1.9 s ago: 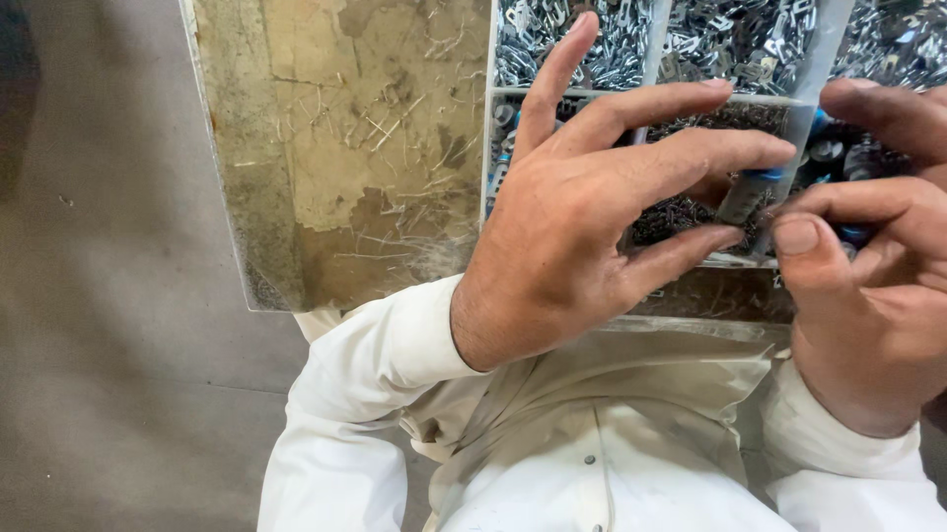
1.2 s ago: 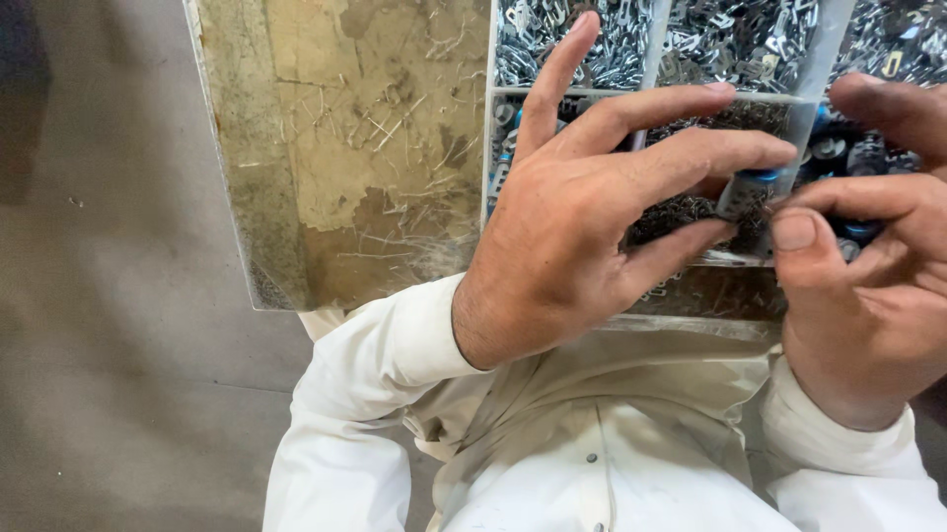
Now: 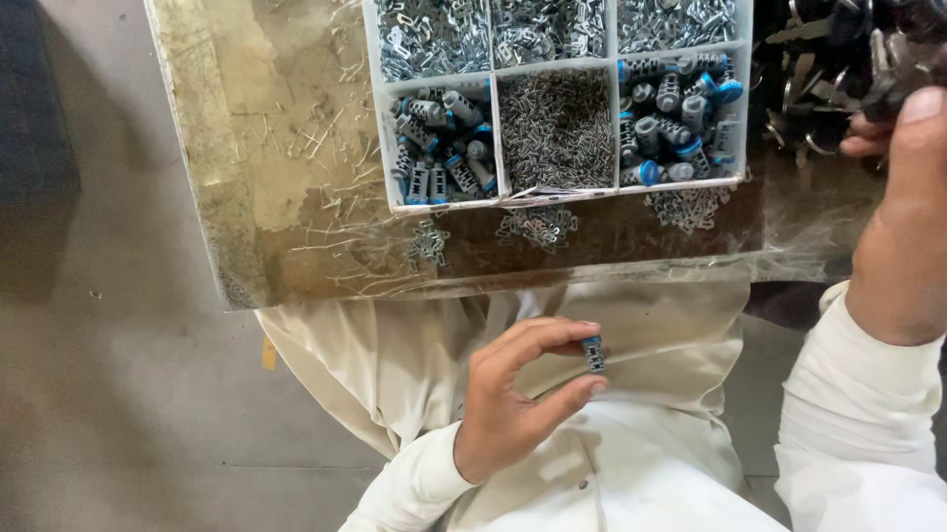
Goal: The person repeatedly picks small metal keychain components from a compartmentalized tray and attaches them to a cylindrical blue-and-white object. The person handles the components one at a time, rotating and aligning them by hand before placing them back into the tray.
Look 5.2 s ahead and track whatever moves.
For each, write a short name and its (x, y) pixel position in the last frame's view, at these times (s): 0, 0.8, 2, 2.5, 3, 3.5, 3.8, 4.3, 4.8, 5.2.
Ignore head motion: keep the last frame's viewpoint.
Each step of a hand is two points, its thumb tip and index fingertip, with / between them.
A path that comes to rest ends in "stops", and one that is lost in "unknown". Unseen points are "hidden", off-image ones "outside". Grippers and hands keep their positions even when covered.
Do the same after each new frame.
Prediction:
grey slotted lock cylinder with blue cap: (593, 353) (585, 340) (547, 316) (546, 311) (568, 318) (565, 321) (524, 311) (468, 305) (486, 312) (526, 316)
bunch of black-headed keys on a ring: (892, 81) hidden (680, 169) stops
left hand: (599, 385)/(589, 328) (592, 371)/(581, 315) (551, 341)/(541, 291) (552, 339)/(540, 287) (571, 345)/(562, 289) (566, 350)/(561, 294) (530, 340)/(518, 284) (481, 330)/(460, 283) (497, 337)/(477, 285) (532, 343)/(518, 288)
right hand: (926, 112)/(908, 82) (838, 190)/(866, 159) (604, 286)/(594, 260) (609, 297)/(602, 277) (593, 327)/(603, 311) (585, 318)/(588, 298) (551, 302)/(538, 278) (508, 285)/(494, 257) (529, 303)/(525, 287) (551, 320)/(558, 299)

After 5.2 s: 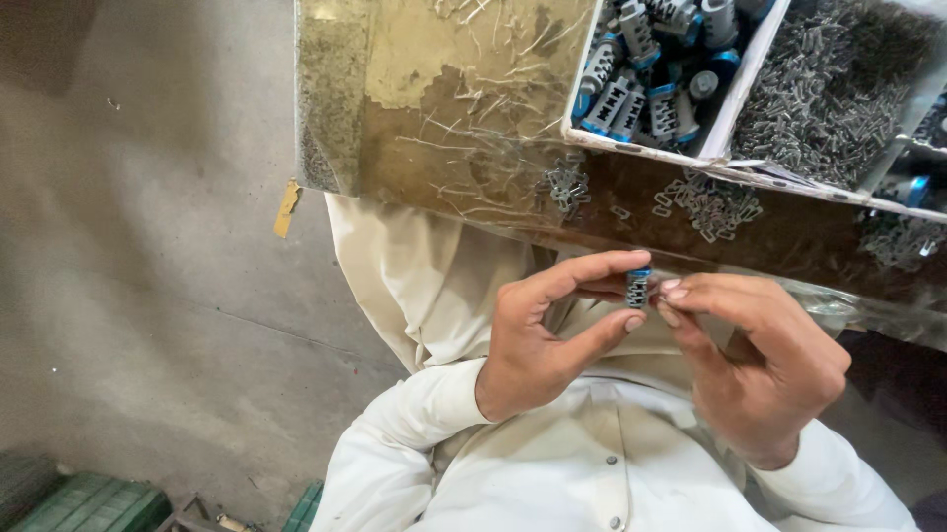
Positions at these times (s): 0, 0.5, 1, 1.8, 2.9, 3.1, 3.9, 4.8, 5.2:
grey slotted lock cylinder with blue cap: (636, 288) (616, 280) (617, 284) (674, 297) (683, 303) (686, 306) (702, 310) (688, 305) (688, 312)
left hand: (633, 321)/(637, 253) (617, 314)/(617, 248) (619, 318)/(614, 249) (665, 334)/(674, 264) (679, 338)/(686, 272) (683, 340)/(691, 274) (688, 347)/(707, 280) (680, 338)/(693, 272) (673, 347)/(692, 277)
right hand: (665, 301)/(684, 280) (659, 287)/(655, 256) (661, 306)/(671, 284) (703, 316)/(713, 296) (809, 292)/(840, 280) (782, 304)/(808, 298) (721, 332)/(734, 314) (726, 334)/(740, 317) (698, 324)/(720, 316)

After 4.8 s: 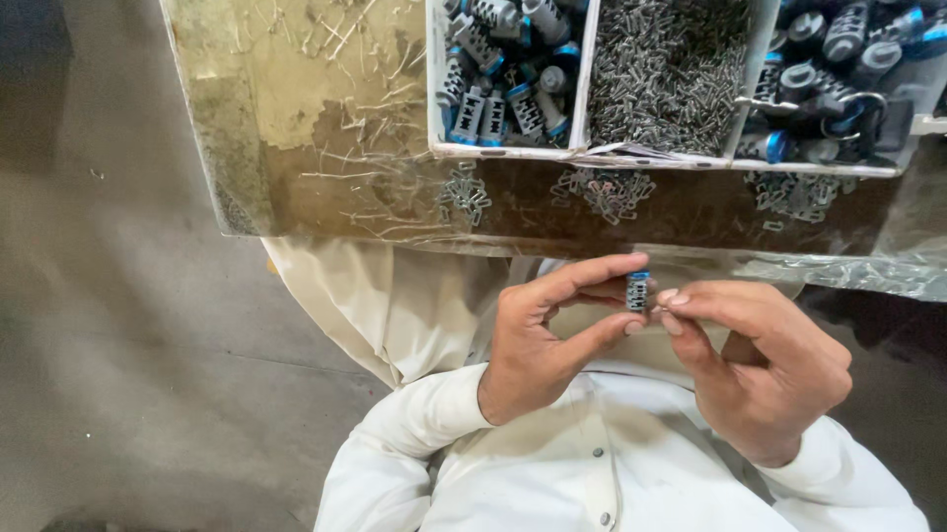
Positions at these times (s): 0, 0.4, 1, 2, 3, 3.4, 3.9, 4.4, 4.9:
grey slotted lock cylinder with blue cap: (636, 291) (637, 298) (611, 302) (572, 277) (601, 312) (594, 314) (607, 329) hidden hidden
bunch of black-headed keys on a ring: (852, 118) (852, 118) (852, 118) (852, 118) (852, 118) (780, 318) (667, 334) hidden hidden
grey slotted lock cylinder with blue cap: (552, 78) (552, 78) (552, 78) (552, 78) (552, 78) (552, 78) (552, 78) (552, 78) (534, 60)
left hand: (633, 325)/(637, 258) (629, 334)/(634, 263) (605, 335)/(604, 275) (575, 312)/(566, 244) (598, 336)/(596, 297) (589, 335)/(591, 297) (606, 343)/(610, 307) (549, 313)/(546, 265) (568, 321)/(571, 277)
right hand: (680, 315)/(691, 296) (649, 309)/(667, 298) (637, 317)/(643, 297) (607, 290)/(618, 273) (820, 219)/(893, 160) (763, 273)/(766, 242) (655, 317)/(654, 286) (856, 283)/(891, 159) (546, 72)/(551, 43)

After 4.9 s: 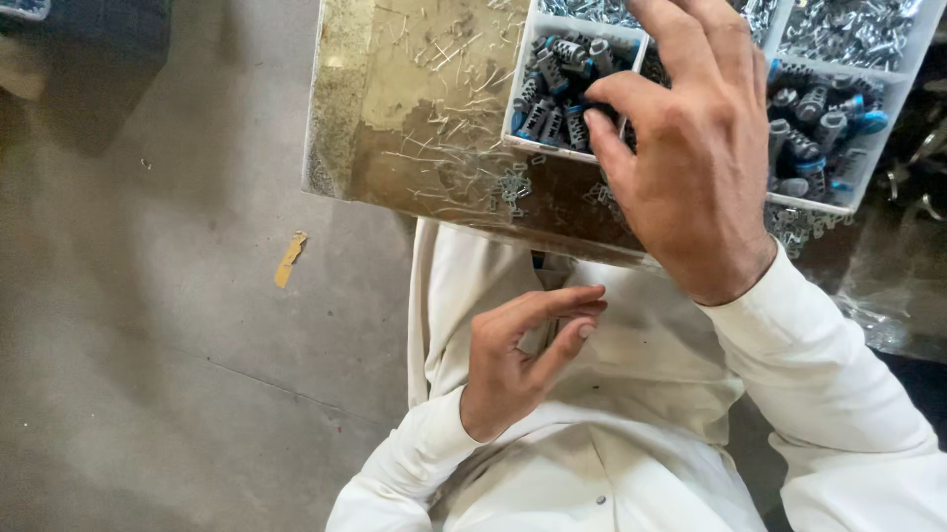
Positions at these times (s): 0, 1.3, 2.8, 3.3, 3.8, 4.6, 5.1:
grey slotted lock cylinder with blue cap: (599, 109) outside (726, 19) (721, 24) (720, 22) (725, 12) (723, 14)
left hand: (588, 323)/(593, 287) (709, 58)/outside (705, 98)/(753, 9) (707, 96)/(751, 12) (705, 94)/(751, 9) (704, 88)/(746, 3) (712, 85)/(752, 3)
right hand: (598, 123)/(607, 102) (752, 89)/(765, 52) (752, 120)/(772, 107) (749, 127)/(769, 125) (765, 120)/(776, 118) (758, 117)/(774, 116) (745, 115)/(762, 106)

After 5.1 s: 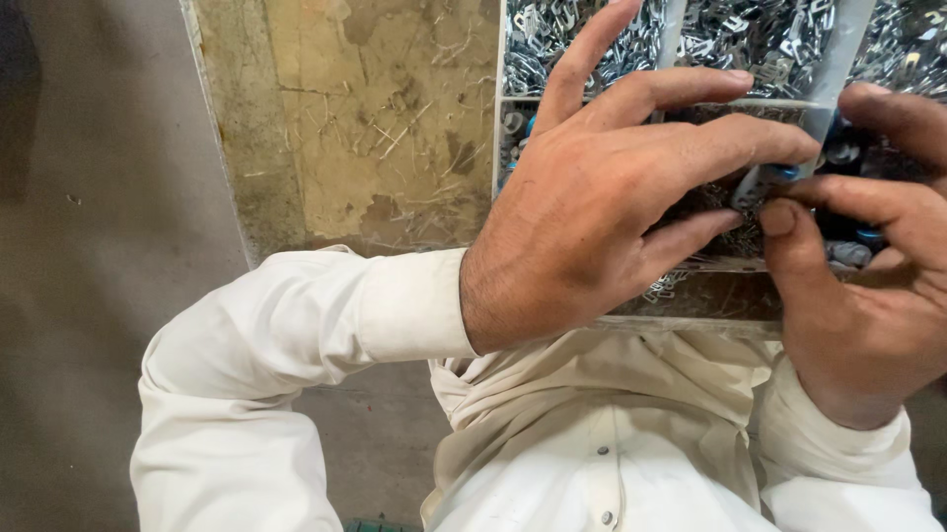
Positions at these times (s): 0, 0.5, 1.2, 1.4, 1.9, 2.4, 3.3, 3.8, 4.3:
grey slotted lock cylinder with blue cap: (761, 185) (766, 183) (770, 186) (769, 196) (775, 204) (767, 204) (774, 200) (769, 192) (720, 405)
left hand: (736, 220)/(802, 146) (733, 228)/(795, 146) (741, 229)/(805, 146) (739, 239)/(800, 151) (747, 244)/(804, 156) (745, 243)/(806, 156) (742, 240)/(810, 162) (736, 226)/(810, 149) (710, 416)/(753, 391)
right hand: (775, 216)/(796, 197) (779, 215)/(797, 200) (803, 199)/(819, 196) (805, 224)/(813, 213) (805, 209)/(816, 212) (803, 228)/(811, 212) (783, 231)/(807, 222) (779, 222)/(791, 202) outside

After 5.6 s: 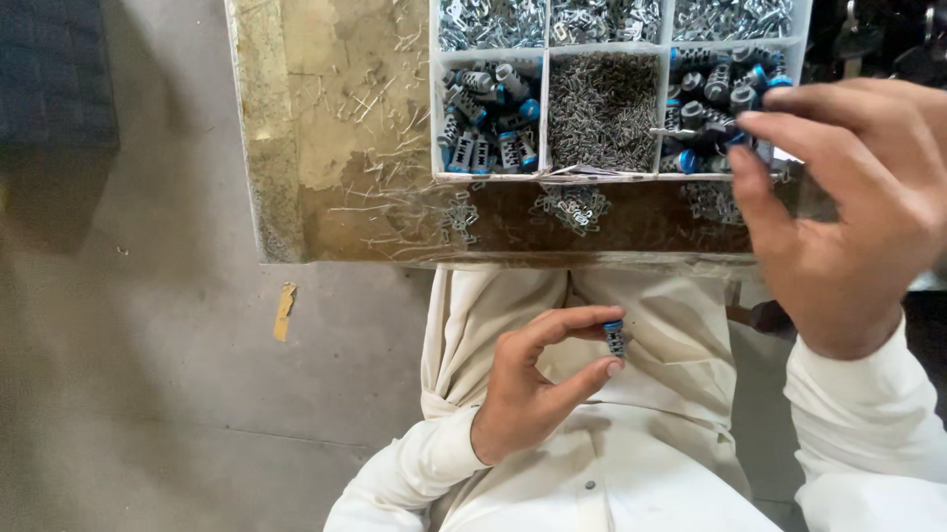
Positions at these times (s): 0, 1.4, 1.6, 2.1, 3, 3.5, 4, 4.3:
grey slotted lock cylinder with blue cap: (614, 338) (646, 300) (640, 300) (614, 312) (508, 288) (558, 300) (588, 303) (590, 304)
bunch of black-headed keys on a ring: (728, 137) (742, 153) stops
left hand: (613, 368)/(612, 313) (643, 328)/(645, 269) (635, 331)/(637, 271) (609, 341)/(614, 278) (521, 315)/(503, 265) (562, 329)/(550, 272) (588, 333)/(586, 271) (594, 334)/(591, 273)
right hand: (755, 179)/(757, 155) (667, 305)/(684, 288) (659, 309)/(676, 293) (628, 314)/(642, 297) (543, 271)/(522, 239) (585, 300)/(591, 280) (606, 304)/(610, 287) (698, 270)/(708, 246)

